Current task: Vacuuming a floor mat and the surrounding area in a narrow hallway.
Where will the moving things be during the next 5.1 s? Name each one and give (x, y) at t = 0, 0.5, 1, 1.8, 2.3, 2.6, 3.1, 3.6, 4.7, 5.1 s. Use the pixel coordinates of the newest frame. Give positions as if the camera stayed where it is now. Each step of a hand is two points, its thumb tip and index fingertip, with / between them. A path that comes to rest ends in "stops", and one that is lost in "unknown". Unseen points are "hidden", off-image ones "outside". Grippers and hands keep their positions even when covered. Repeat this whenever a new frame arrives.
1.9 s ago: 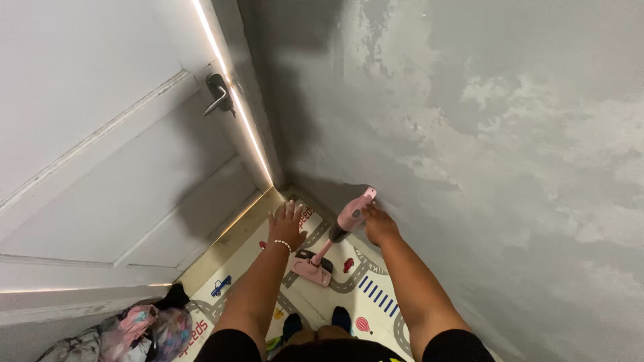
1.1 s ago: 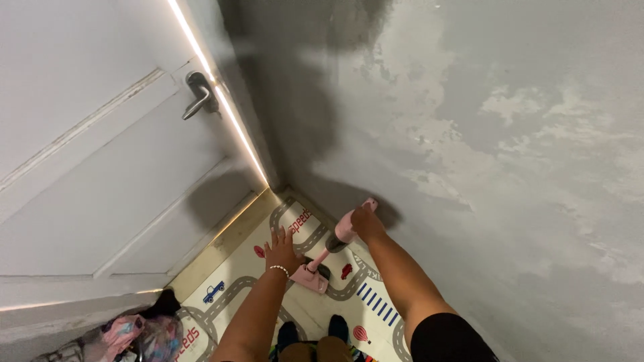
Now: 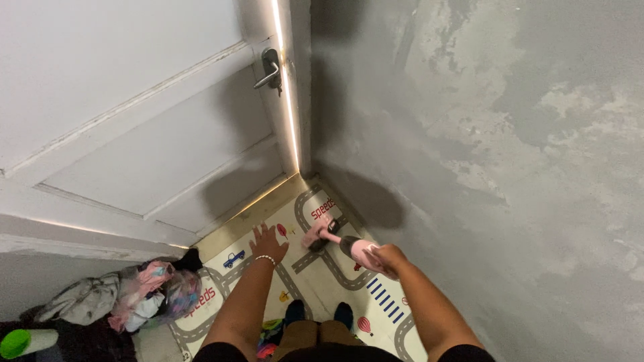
pink stick vacuum cleaner: (351, 246) (340, 228) (342, 231) (348, 233) (338, 224) (333, 217) (324, 210) (310, 231) (277, 230) (259, 242)
left hand: (287, 245)/(272, 225) (280, 257)/(265, 238) (288, 256)/(274, 236) (297, 257)/(281, 238) (292, 266)/(276, 249) (287, 269)/(270, 253) (281, 268)/(266, 253) (268, 268)/(254, 252) (241, 290)/(222, 278) (231, 297)/(210, 286)
right hand: (370, 246)/(371, 257) (351, 240)/(350, 246) (357, 242)/(356, 253) (362, 256)/(365, 255) (355, 246)/(357, 248) (347, 239)/(350, 242) (335, 232)/(338, 236) (325, 261)/(328, 261) (292, 255)/(294, 255) (274, 266)/(278, 265)

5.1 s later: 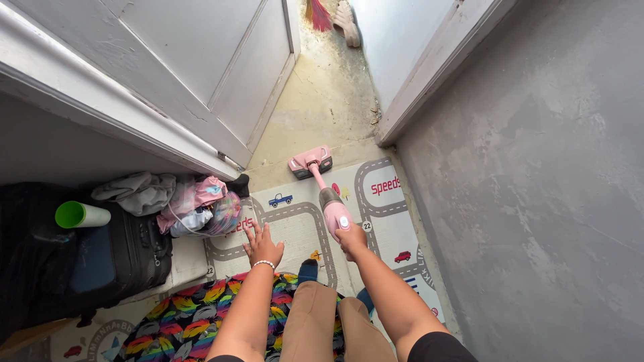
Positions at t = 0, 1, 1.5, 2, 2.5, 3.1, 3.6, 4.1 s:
pink stick vacuum cleaner: (330, 200) (315, 201) (281, 205) (275, 204) (308, 198) (348, 196) (366, 198) (359, 180)
left hand: (282, 243)/(265, 223) (263, 241)/(246, 222) (245, 244)/(228, 228) (244, 245)/(227, 229) (258, 243)/(244, 227) (283, 233)/(269, 214) (298, 225)/(286, 206) (294, 224)/(283, 206)
right hand: (337, 232)/(340, 232) (324, 236)/(327, 235) (293, 242)/(296, 238) (282, 237)/(294, 233) (326, 226)/(337, 224) (362, 224)/(373, 226) (378, 228)/(383, 240) (367, 208)/(371, 217)

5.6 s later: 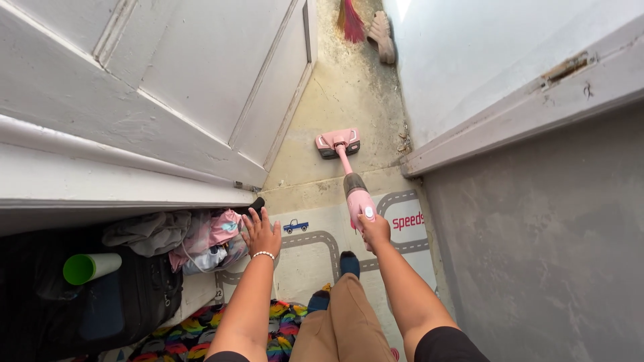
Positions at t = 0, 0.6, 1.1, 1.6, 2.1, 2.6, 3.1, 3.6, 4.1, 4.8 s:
pink stick vacuum cleaner: (354, 186) (357, 161) (348, 139) (345, 148) (345, 192) (330, 200) (329, 189) (333, 165) (323, 152) (389, 160)
left hand: (278, 223)/(262, 207) (298, 191)/(277, 179) (287, 163)/(272, 145) (281, 155)/(266, 136) (277, 169)/(261, 140) (262, 189)/(241, 161) (257, 198)/(239, 167) (270, 179)/(253, 157) (268, 168)/(253, 146) (284, 148)/(271, 119)
right hand: (359, 216)/(362, 223) (364, 190)/(367, 196) (354, 169)/(355, 172) (348, 175)/(353, 177) (352, 230)/(357, 230) (336, 236)/(341, 235) (342, 221)/(345, 217) (350, 195)/(355, 188) (337, 177)/(347, 178) (409, 185)/(422, 187)

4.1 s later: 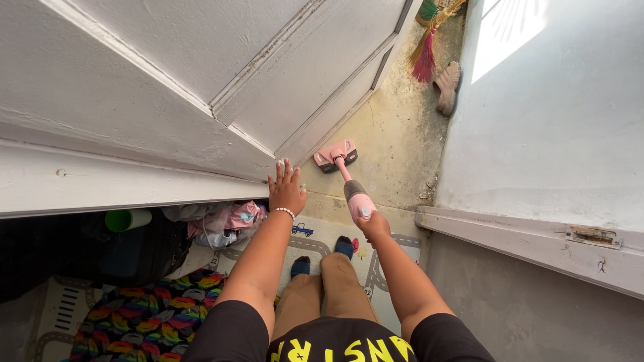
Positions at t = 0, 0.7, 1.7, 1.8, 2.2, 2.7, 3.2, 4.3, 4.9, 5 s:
pink stick vacuum cleaner: (354, 191) (408, 218) (399, 158) (400, 154) (400, 173) (401, 222) (406, 224) (405, 199) (393, 237) (393, 239)
left hand: (303, 191)/(297, 168) (323, 181)/(321, 152) (318, 181)/(317, 157) (318, 183)/(316, 159) (322, 188)/(321, 165) (339, 192)/(339, 169) (354, 192)/(355, 169) (343, 180)/(351, 161) (348, 202)/(359, 185) (350, 206)/(361, 190)
right hand: (358, 219)/(366, 221) (417, 249)/(428, 254) (395, 179)/(400, 186) (396, 171)/(402, 178) (398, 195)/(403, 203) (397, 252)/(404, 254) (401, 252)/(406, 254) (392, 220)/(397, 225) (377, 263)/(384, 267) (379, 264)/(387, 268)

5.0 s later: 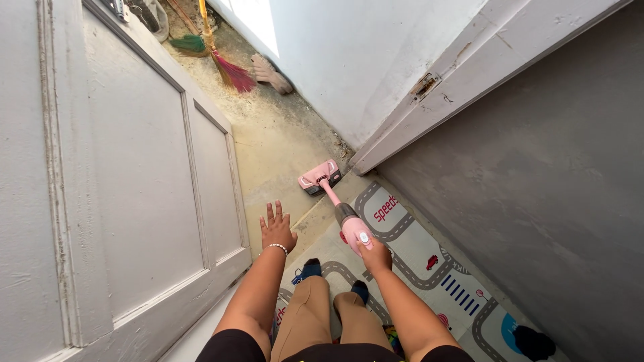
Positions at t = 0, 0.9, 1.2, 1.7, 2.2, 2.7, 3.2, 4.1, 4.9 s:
pink stick vacuum cleaner: (346, 215) (323, 176) (314, 186) (307, 197) (313, 174) (315, 170) (309, 186) (302, 162) (289, 180)
left hand: (293, 234)/(287, 214) (282, 241)/(274, 220) (274, 229)/(266, 209) (262, 223)/(253, 203) (258, 216)/(249, 194) (249, 209)/(237, 184) (250, 198)/(243, 176) (245, 188)/(240, 165) (246, 182)/(243, 156)
right hand: (357, 242)/(366, 237) (323, 192)/(323, 199) (312, 204)/(312, 210) (298, 219)/(301, 220) (304, 190)/(307, 193) (312, 182)/(313, 185) (297, 212)/(299, 215) (287, 184)/(290, 186) (273, 210)/(274, 210)

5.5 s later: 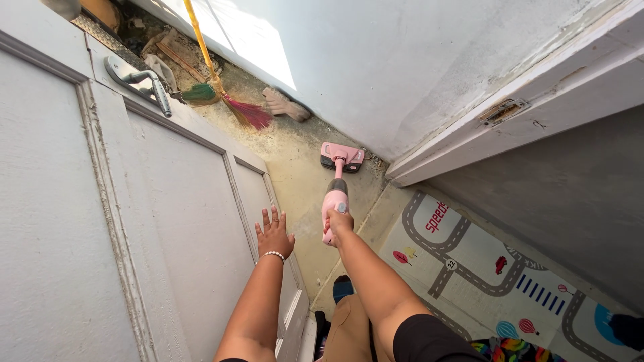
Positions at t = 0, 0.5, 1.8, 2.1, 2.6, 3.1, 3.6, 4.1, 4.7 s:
pink stick vacuum cleaner: (337, 188) (338, 185) (363, 221) (385, 238) (424, 271) (470, 293) (469, 269) (476, 251) (502, 283)
left hand: (292, 236)/(282, 212) (293, 236)/(283, 213) (313, 249)/(303, 226) (330, 260)/(320, 237) (374, 280)/(365, 254) (403, 292)/(395, 264) (418, 293)/(409, 264) (406, 285)/(399, 255) (431, 290)/(426, 259)
right hand: (328, 213)/(329, 216) (329, 206)/(332, 209) (356, 252)/(359, 253) (385, 275)/(389, 273) (432, 316)/(434, 310) (472, 346)/(472, 346) (458, 306)/(460, 312) (463, 271)/(462, 276) (494, 314)/(491, 320)

